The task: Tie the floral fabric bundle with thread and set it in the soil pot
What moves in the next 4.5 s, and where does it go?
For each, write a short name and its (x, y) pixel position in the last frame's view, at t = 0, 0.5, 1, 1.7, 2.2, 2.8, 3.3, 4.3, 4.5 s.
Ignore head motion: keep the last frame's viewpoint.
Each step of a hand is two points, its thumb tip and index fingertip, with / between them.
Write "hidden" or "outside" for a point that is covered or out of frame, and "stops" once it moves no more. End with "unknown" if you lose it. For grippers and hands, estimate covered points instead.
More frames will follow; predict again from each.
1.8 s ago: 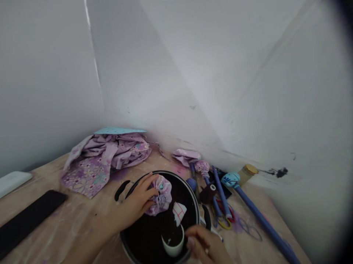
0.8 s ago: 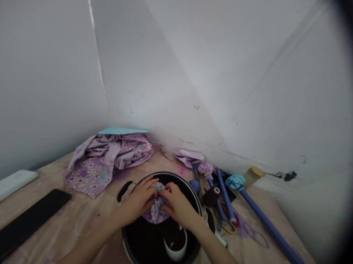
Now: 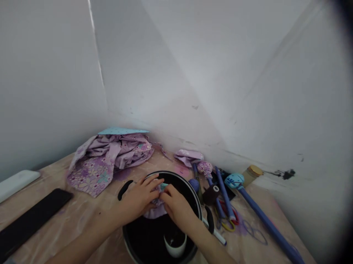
gathered purple floral fabric pouch: (157, 202) (156, 201) (158, 201) (156, 198) (151, 200) (146, 195) stops
white paper cone: hidden hidden hidden (179, 215) (174, 215) (177, 194) (179, 204) (181, 206) (182, 206)
left hand: (155, 205)/(162, 198) (150, 204)/(159, 201) (150, 204)/(161, 199) (147, 197)/(155, 197) (144, 200)/(152, 200) (162, 199)/(170, 185) (173, 204)/(179, 207) (175, 211)/(180, 209) (176, 207)/(181, 207)
right hand: (168, 202)/(160, 203) (166, 207)/(160, 201) (167, 209)/(161, 196) (181, 211)/(181, 209) (175, 209)/(179, 204) (180, 198)/(178, 189) (184, 207)/(177, 204) (181, 211)/(176, 207) (183, 213)/(177, 209)

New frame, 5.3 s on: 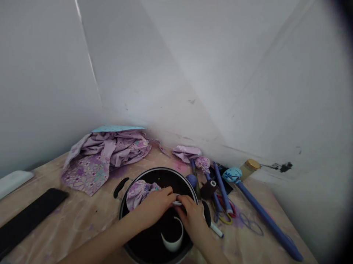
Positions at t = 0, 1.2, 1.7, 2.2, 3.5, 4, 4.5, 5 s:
white paper cone: (176, 201) (177, 197) (178, 196) (182, 195) (183, 194) (184, 196) (182, 199) (182, 198)
small white cup: (172, 235) (172, 235) (172, 235) (174, 235) (174, 224) (172, 201) (172, 188) (174, 188)
left hand: (171, 202)/(174, 203) (170, 196)/(173, 200) (169, 199)/(174, 200) (171, 238)/(172, 223) (171, 248)/(183, 214) (170, 220)/(176, 179) (170, 201)/(178, 170) (171, 198)/(182, 171)
right hand: (179, 207)/(173, 200) (181, 201)/(175, 201) (180, 201)/(177, 201) (180, 199)/(181, 196) (182, 199)/(181, 193) (181, 201)/(180, 196) (179, 205)/(177, 196) (179, 205)/(179, 188)

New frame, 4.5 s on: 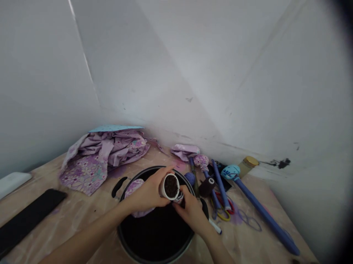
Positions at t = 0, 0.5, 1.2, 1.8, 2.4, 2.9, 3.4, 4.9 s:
gathered purple floral fabric pouch: (135, 189) (135, 189) (135, 189) (135, 189) (135, 189) (135, 189) (135, 189) (152, 210)
small white cup: (170, 186) (171, 186) (173, 186) (173, 185) (171, 181) (168, 174) (166, 179) (165, 179)
left hand: (168, 199)/(176, 169) (169, 196)/(179, 170) (168, 194)/(181, 174) (166, 193)/(182, 174) (168, 191)/(178, 168) (172, 178)/(172, 164) (162, 179)/(166, 168) (152, 214)/(159, 209)
right hand: (177, 203)/(175, 194) (178, 203)/(178, 186) (177, 202)/(176, 188) (177, 202)/(176, 187) (177, 202)/(177, 187) (177, 203)/(177, 188) (177, 203)/(175, 192) (173, 203)/(172, 192)

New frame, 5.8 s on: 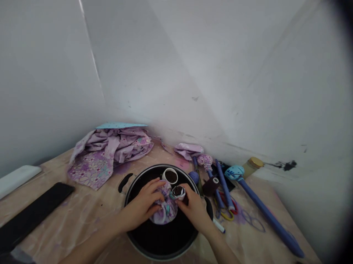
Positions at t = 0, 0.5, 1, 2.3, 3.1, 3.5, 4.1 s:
white paper cone: (179, 194) (173, 196) (171, 197) (170, 197) (169, 198) stops
right hand: (179, 201)/(175, 191) (177, 201)/(172, 194) (176, 201)/(170, 193) (171, 203)/(167, 195) (169, 203)/(168, 196) stops

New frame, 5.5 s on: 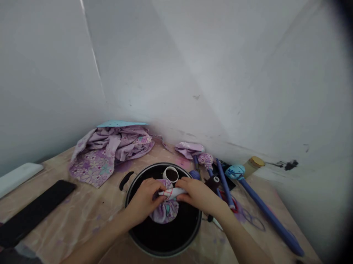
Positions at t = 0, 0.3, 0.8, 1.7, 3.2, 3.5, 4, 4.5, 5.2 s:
right hand: (178, 199)/(177, 192) (180, 193)/(179, 186) (183, 186)/(183, 181) (179, 187)/(180, 180) (178, 188)/(179, 177) (177, 189)/(178, 174) (177, 189)/(180, 174) (189, 186)/(193, 176) (186, 188)/(187, 177)

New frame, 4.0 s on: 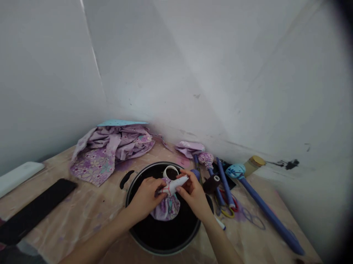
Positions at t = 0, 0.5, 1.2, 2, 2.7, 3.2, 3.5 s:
right hand: (177, 188)/(180, 173) (189, 185)/(193, 175) (187, 187)/(187, 175) (188, 188)/(188, 176) (187, 188)/(188, 178) (187, 188)/(188, 175) (178, 186)/(182, 175)

